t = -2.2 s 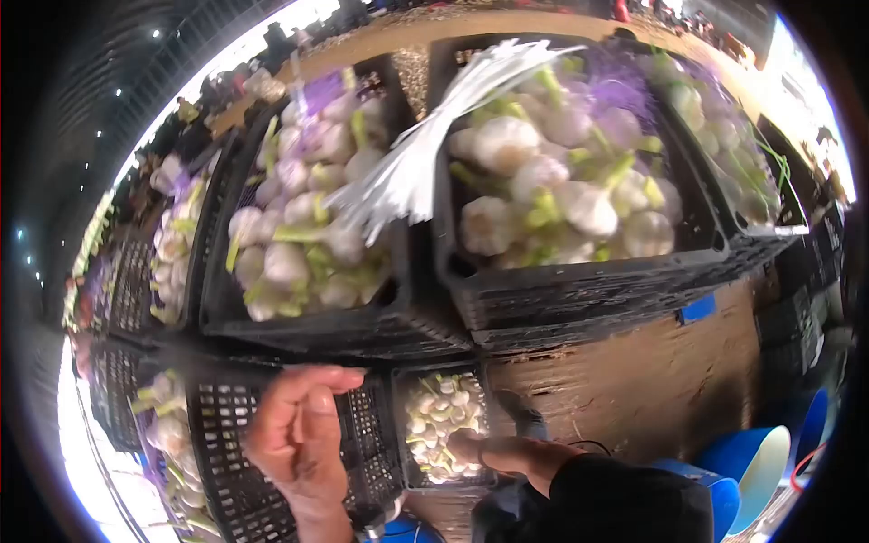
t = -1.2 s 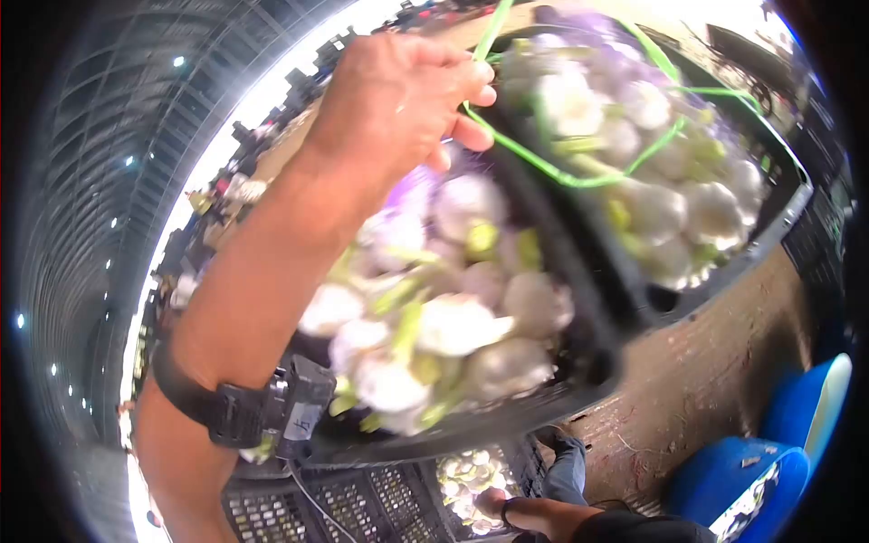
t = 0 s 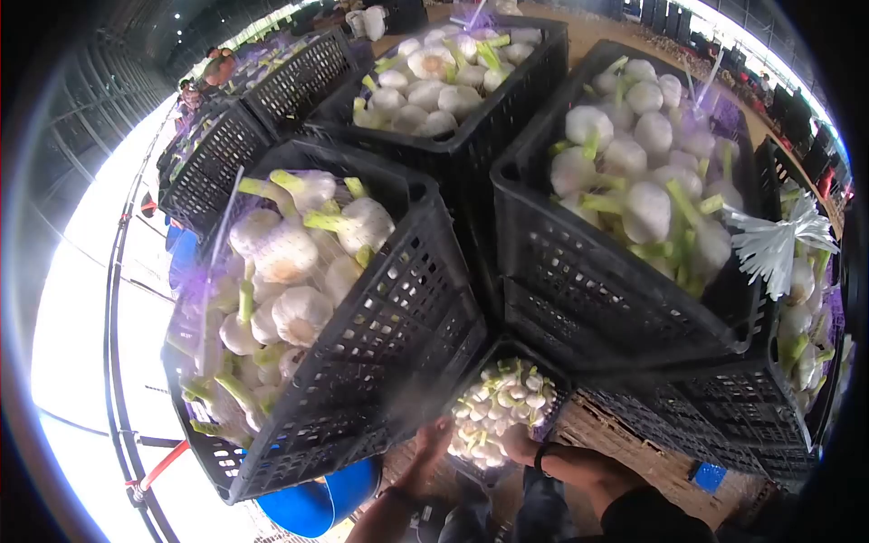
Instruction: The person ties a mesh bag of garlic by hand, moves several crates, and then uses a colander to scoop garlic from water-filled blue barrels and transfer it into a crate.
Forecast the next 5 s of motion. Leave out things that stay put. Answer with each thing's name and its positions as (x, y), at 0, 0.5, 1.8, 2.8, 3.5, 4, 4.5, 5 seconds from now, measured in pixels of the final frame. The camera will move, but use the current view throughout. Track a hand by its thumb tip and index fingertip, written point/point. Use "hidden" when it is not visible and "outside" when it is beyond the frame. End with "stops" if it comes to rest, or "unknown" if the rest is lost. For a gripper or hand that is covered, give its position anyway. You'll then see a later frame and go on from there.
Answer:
left hand: (455, 423)/(451, 421) (490, 419)/(490, 417) (502, 427)/(501, 426) (480, 440)/(475, 443) (477, 449)/(469, 453) (551, 438)/(556, 442) (535, 418)/(525, 414) (541, 409)/(538, 410)

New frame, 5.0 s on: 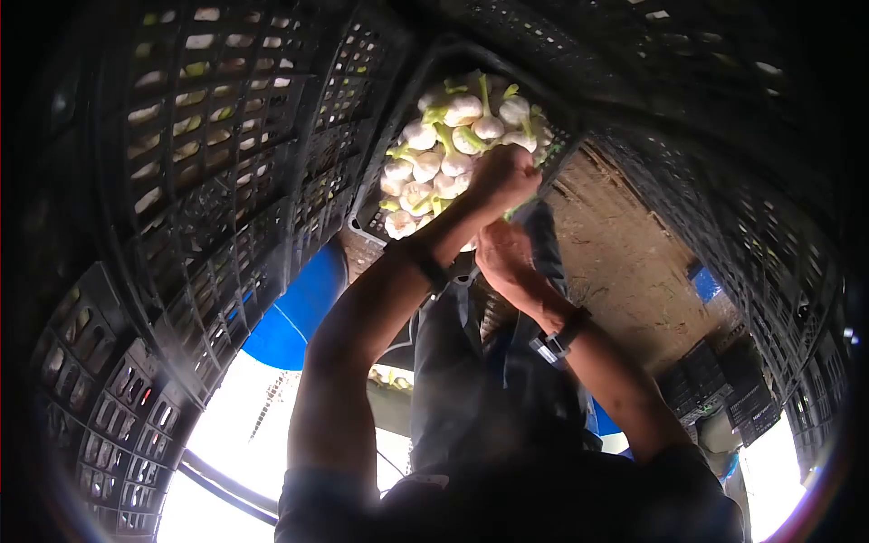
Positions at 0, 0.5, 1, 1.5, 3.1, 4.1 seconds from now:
green plastic string: hidden (458, 256) hidden hidden hidden (365, 198)
purple mesh bag of garlic: (459, 156) (451, 171) (455, 166) (457, 160) (452, 153) (476, 171)
left hand: (534, 170)/(527, 170) (466, 252)/(475, 257) (493, 287)/(490, 292) (535, 197)/(531, 186) (462, 146)/(456, 163) (417, 212)/(419, 204)
right hand: (479, 234)/(484, 231) (466, 229)/(467, 242) (470, 229)/(476, 229) (461, 244)/(458, 234) (437, 213)/(443, 219) (478, 268)/(447, 258)

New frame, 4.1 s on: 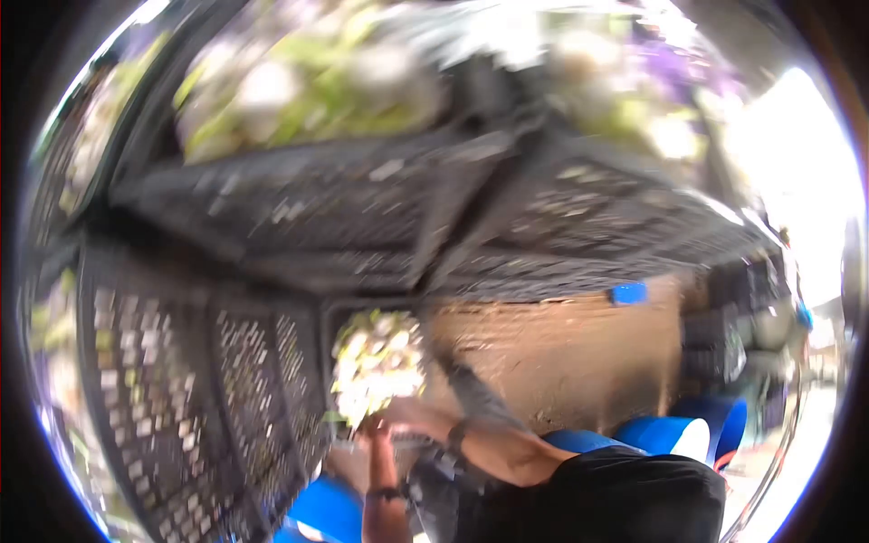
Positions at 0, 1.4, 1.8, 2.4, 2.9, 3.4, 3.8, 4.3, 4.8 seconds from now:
green plastic string: (334, 417) hidden (349, 405) (357, 445) (386, 420) (397, 394) (398, 399) (395, 368) (385, 375)
purple mesh bag of garlic: (377, 367) (375, 397) (362, 406) (354, 403) (348, 402) (353, 384) (356, 374) (357, 374) (370, 372)
left hand: (368, 411)/(369, 407) (355, 406)/(357, 410) (333, 392)/(333, 400) (356, 418)/(355, 428) (364, 386)/(372, 389) (384, 383)/(385, 385) (385, 382)/(386, 381) (373, 382)/(375, 383) (373, 399)/(370, 405)
right hand: (393, 404)/(381, 411) (393, 394)/(398, 395) (370, 387)/(370, 385) (367, 391)/(369, 391) (370, 380)/(378, 385) (385, 384)/(386, 380) (381, 376)/(373, 372) (377, 375)/(373, 372) (398, 334)/(404, 338)

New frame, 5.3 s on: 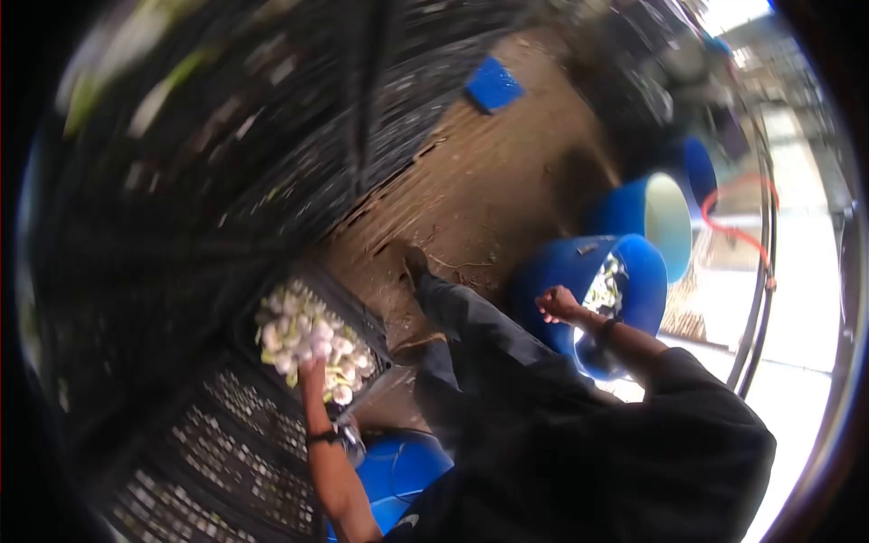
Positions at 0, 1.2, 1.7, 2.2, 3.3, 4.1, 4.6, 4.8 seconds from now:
crate with purple mesh liner: hidden (654, 15) (654, 15) (654, 15) (659, 25) (703, 62) (634, 76) (601, 72)
crate with purple mesh liner: hidden (638, 29) (638, 29) (638, 29) (638, 29) (638, 29) (648, 26) (656, 28)
left hand: (322, 359)/(321, 359) (561, 121)/(557, 126) (529, 57)/(528, 59) (564, 12)/(562, 14) outside (654, 1)/(644, 8) (650, 20)/(649, 23) (657, 21)/(656, 25)
right hand: (539, 299)/(543, 309) (542, 332)/(541, 338) (634, 204)/(632, 206) (668, 96)/(667, 101) (674, 27)/(670, 29) (700, 30)/(704, 36) (654, 22)/(650, 23) (629, 17)/(628, 18)

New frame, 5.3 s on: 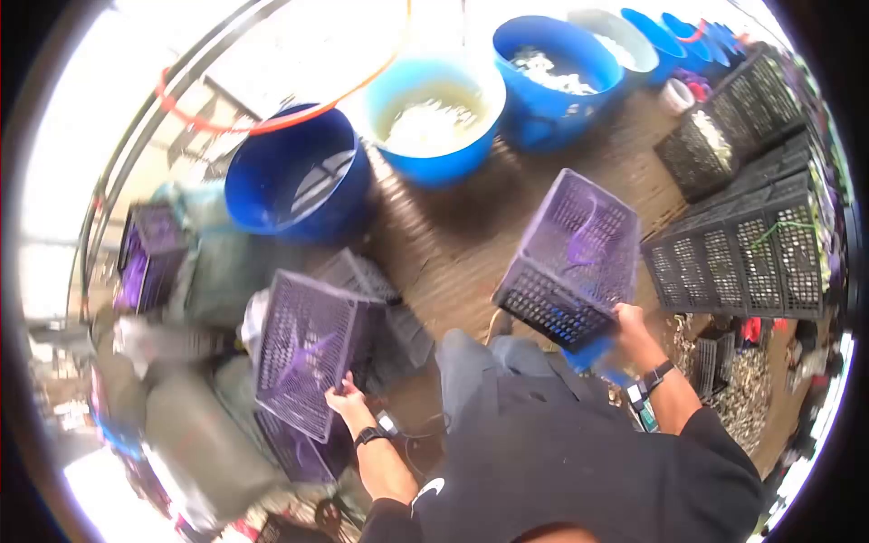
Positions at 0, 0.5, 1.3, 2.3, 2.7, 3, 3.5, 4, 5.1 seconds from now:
crate with purple mesh liner: (570, 261) (578, 216) (590, 208) stops
crate with purple mesh liner: (319, 353) (322, 334) (354, 305) stops
pink colander: hidden hidden hidden (608, 57) (610, 58) (622, 32) (552, 32) (511, 78) (576, 84)
scoop of washed garlic bulbs: (550, 71) (550, 71) (550, 71) (550, 71) (550, 71) (550, 71) (550, 71) (550, 71) (563, 90)
left hand: (329, 387)/(335, 378) (345, 366)/(361, 365) (537, 119)/(531, 127) (539, 89)/(532, 93) (540, 85)/(533, 91) (540, 81)/(535, 90) (542, 78)/(536, 88) (539, 78)/(532, 88) (577, 102)/(567, 114)
right hand: (616, 305)/(612, 308) (612, 213)/(613, 220) (647, 186)/(645, 196) (620, 60)/(619, 59) (620, 58)/(622, 64) (630, 32)/(627, 25) (566, 23)/(557, 15) (522, 69)/(509, 68) (581, 70)/(575, 73)

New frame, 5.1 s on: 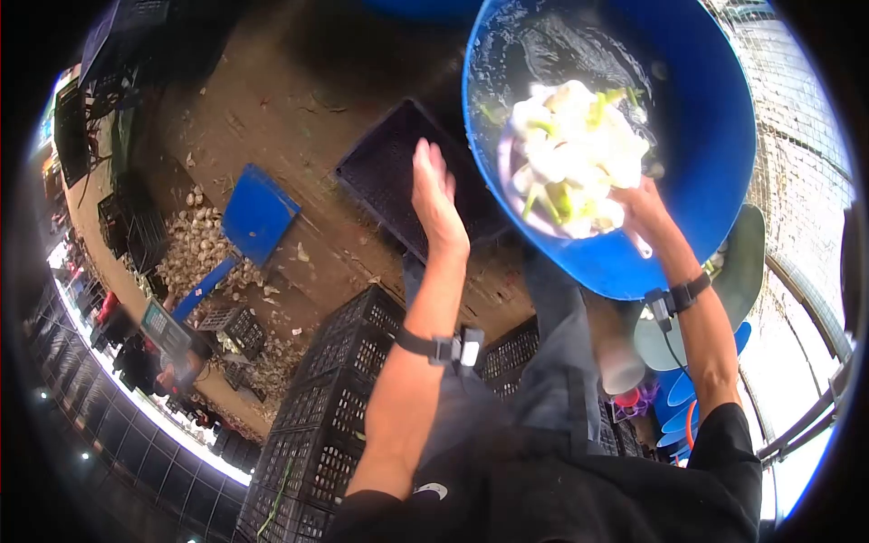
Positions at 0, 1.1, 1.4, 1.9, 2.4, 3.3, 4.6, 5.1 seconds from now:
pink colander: (568, 170) (417, 287) (444, 225) (662, 109) (574, 176) (596, 195) (695, 92) (530, 38)
scoop of washed garlic bulbs: (577, 152) (427, 173) (427, 173) (427, 173) (427, 173) (427, 173) (427, 173) hidden
scoop of washed garlic bulbs: hidden hidden hidden (609, 164) (590, 162) (551, 216) (429, 145) hidden
left hand: (416, 142)/(423, 126) (374, 266)/(388, 261) (278, 236)/(300, 181) (519, 26)/(467, 15) (527, 28)/(476, 17) (474, 207)/(488, 185) (490, 40)/(463, 46) (496, 42)/(470, 44)
right hand: (610, 191)/(602, 173) (450, 272)/(445, 291) (525, 267)/(513, 224) (690, 127)/(688, 99) (600, 182)/(594, 157) (653, 239)/(644, 202) (715, 129)/(734, 104) (571, 56)/(558, 25)

